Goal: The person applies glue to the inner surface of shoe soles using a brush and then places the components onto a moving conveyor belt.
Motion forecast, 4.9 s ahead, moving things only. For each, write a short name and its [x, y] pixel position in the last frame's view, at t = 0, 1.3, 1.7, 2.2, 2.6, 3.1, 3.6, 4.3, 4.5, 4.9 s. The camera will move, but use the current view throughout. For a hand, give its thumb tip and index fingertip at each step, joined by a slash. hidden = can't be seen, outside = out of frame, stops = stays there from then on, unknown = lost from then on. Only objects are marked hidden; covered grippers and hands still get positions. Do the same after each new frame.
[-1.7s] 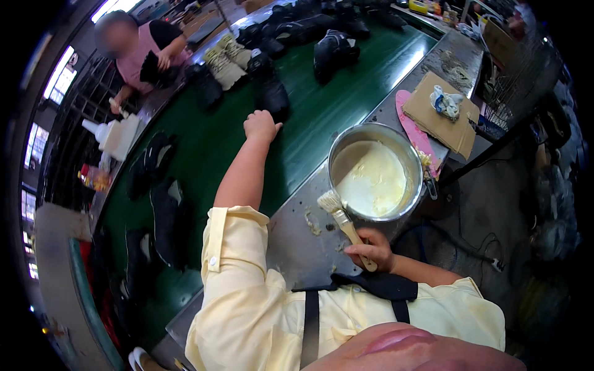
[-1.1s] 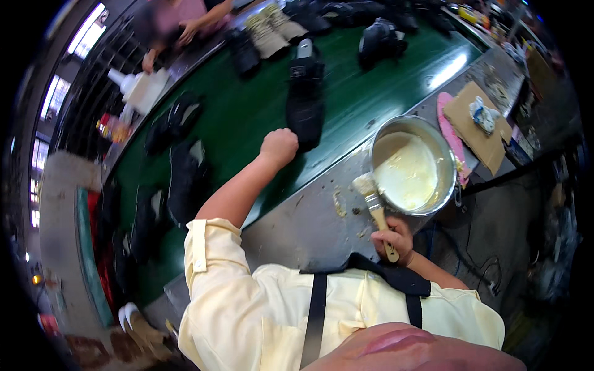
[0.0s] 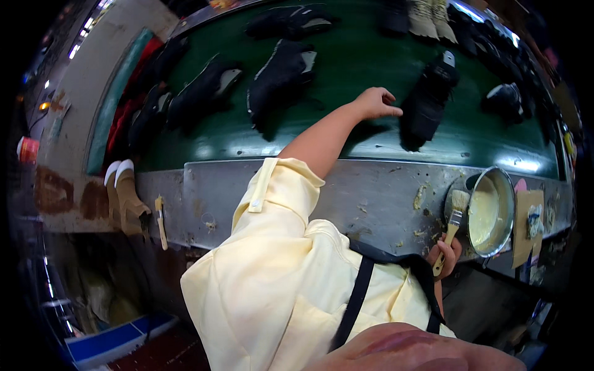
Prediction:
wooden glue brush: [452, 226] [449, 228] [449, 230] [448, 230] [446, 231] [440, 231] [443, 227] [439, 227] stops
left hand: [399, 114]/[390, 101] [304, 74]/[316, 84] [301, 72]/[307, 79] [297, 87]/[301, 84] [288, 87]/[290, 84] [293, 80]/[296, 83] [322, 74]/[325, 77] [359, 85]/[357, 93] [361, 86]/[359, 93] [420, 88]/[411, 52]
right hand: [436, 245]/[441, 242] [432, 245]/[438, 243] [434, 248]/[438, 246] [430, 249]/[437, 246] [428, 250]/[435, 246] [424, 248]/[431, 246] stops

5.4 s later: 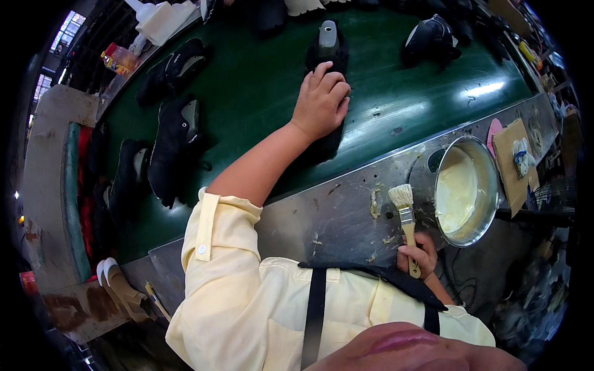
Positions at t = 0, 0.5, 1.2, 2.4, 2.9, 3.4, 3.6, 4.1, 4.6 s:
wooden glue brush: [408, 226] [410, 224] [413, 225] [418, 213] [416, 214] [420, 215] [426, 213] [414, 223] [406, 226]
black shoe with white insole: [325, 93] [318, 96] [316, 99] hidden [301, 104] stops
black shoe with white insole: [129, 178] [129, 178] [129, 178] [129, 178] [129, 178] [128, 177] [131, 175] [124, 186] [101, 198]
left hand: [345, 100]/[346, 93] [345, 99]/[353, 87] [341, 100]/[338, 66] unknown
right hand: [400, 251]/[401, 246] [399, 251]/[404, 246] [405, 248]/[408, 246] [418, 236]/[417, 231] [417, 236]/[415, 231] [417, 237]/[414, 232] [420, 237]/[420, 227] [410, 242]/[408, 237] [402, 247]/[400, 241]

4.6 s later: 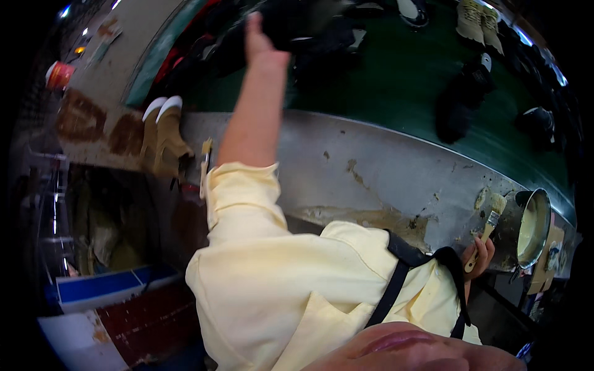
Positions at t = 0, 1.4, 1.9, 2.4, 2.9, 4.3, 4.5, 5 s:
black shoe with white insole: [463, 97] [460, 96] [459, 91] [469, 105] [465, 107] [446, 167] [452, 169] [453, 178]
black shoe with white insole: [269, 23] [372, 57] stops
left hand: [255, 13]/[272, 13] [454, 103]/[434, 81] [458, 130]/[444, 93] [459, 119]/[460, 96] [448, 103]/[482, 120] [441, 121]/[452, 108] [453, 143]/[456, 115] [464, 170]/[461, 127]
right hand: [474, 245]/[479, 238] [467, 245]/[475, 242] [466, 247]/[473, 246] [464, 248]/[473, 246] [462, 250]/[472, 246] [472, 245]/[476, 242] stops

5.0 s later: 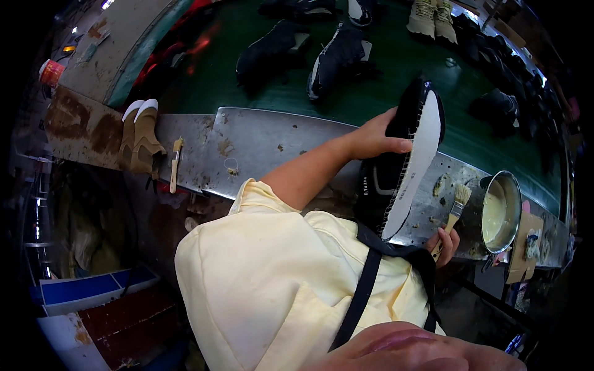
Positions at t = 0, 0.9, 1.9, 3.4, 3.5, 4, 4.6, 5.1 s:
wooden glue brush: [452, 219] [502, 134] [501, 136] [517, 166] [518, 172] [531, 242] [499, 214] [509, 218]
black shoe with white insole: [404, 162] [423, 199] [432, 194] [423, 210] [420, 211] [419, 181] [428, 173] [433, 173]
black shoe with white insole: [270, 53] [270, 53] [269, 45] stops
left hand: [411, 151]/[412, 115] [353, 45]/[360, 48] [249, 35]/[257, 54] [434, 239]/[456, 190] [424, 238]/[456, 197] [411, 192]/[428, 157] [415, 185]/[427, 138] [418, 190]/[436, 143]
right hand: [438, 234]/[442, 230] [494, 149]/[497, 137] [497, 155]/[499, 144] [504, 177]/[510, 167] [500, 175]/[508, 166] [534, 256]/[534, 239] [508, 205]/[502, 210] [522, 214]/[513, 214]

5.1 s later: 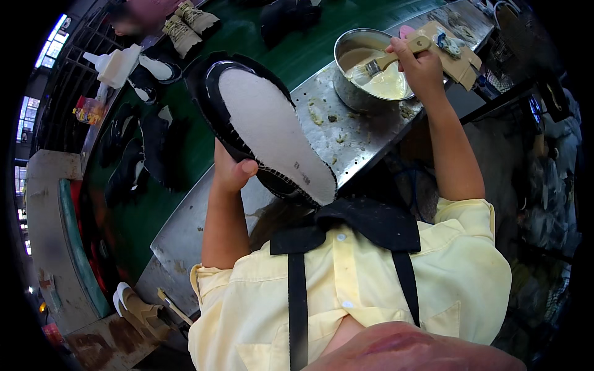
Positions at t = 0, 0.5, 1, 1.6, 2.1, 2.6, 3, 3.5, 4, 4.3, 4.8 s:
wooden glue brush: [388, 59] [398, 61] [360, 26] [298, 70] [349, 96] [349, 67] [292, 31] [283, 62] [303, 188] [328, 168] [357, 96]
black shoe with white insole: [265, 132] [237, 143] [183, 177] [193, 167] [194, 174] [193, 173] [225, 156] hidden hidden hidden [267, 135]
left hand: [252, 167]/[252, 106] [241, 164]/[255, 106] [244, 164]/[267, 100] [246, 180]/[276, 109] [232, 181]/[252, 102] [244, 182]/[274, 101] [225, 156]/[276, 79] unknown
right hand: [393, 41]/[390, 52] [411, 40]/[404, 49] outside/[384, 5] [340, 26]/[323, 39] [381, 59]/[363, 74] [362, 41]/[352, 51] [292, 11]/[284, 20] [301, 59]/[291, 57] [329, 222]/[317, 196] [360, 173]/[342, 155] [400, 98]/[381, 101]

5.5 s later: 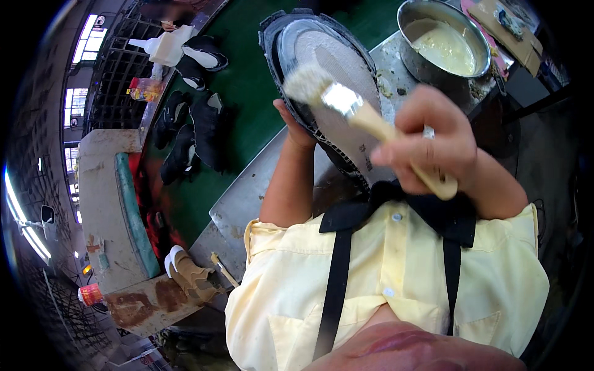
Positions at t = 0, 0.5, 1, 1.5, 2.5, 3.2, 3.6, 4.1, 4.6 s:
wooden glue brush: [369, 121] [420, 82] [430, 101] [424, 101] [423, 100] [422, 99] [421, 97] [424, 100] [424, 101]
black shoe with white insole: [329, 102] [228, 116] [234, 93] [244, 87] [234, 32] stops
left hand: [266, 103]/[319, 71] [319, 126]/[309, 68] [207, 105]/[222, 93] [231, 98]/[257, 98] [314, 16]/[299, 13] [263, 11]/outside outside [282, 1]/[288, 2] outside
right hand: [399, 156]/[387, 152] [440, 112]/[435, 97] [445, 113]/[437, 106] [439, 116]/[431, 108] [430, 127]/[429, 114] stops

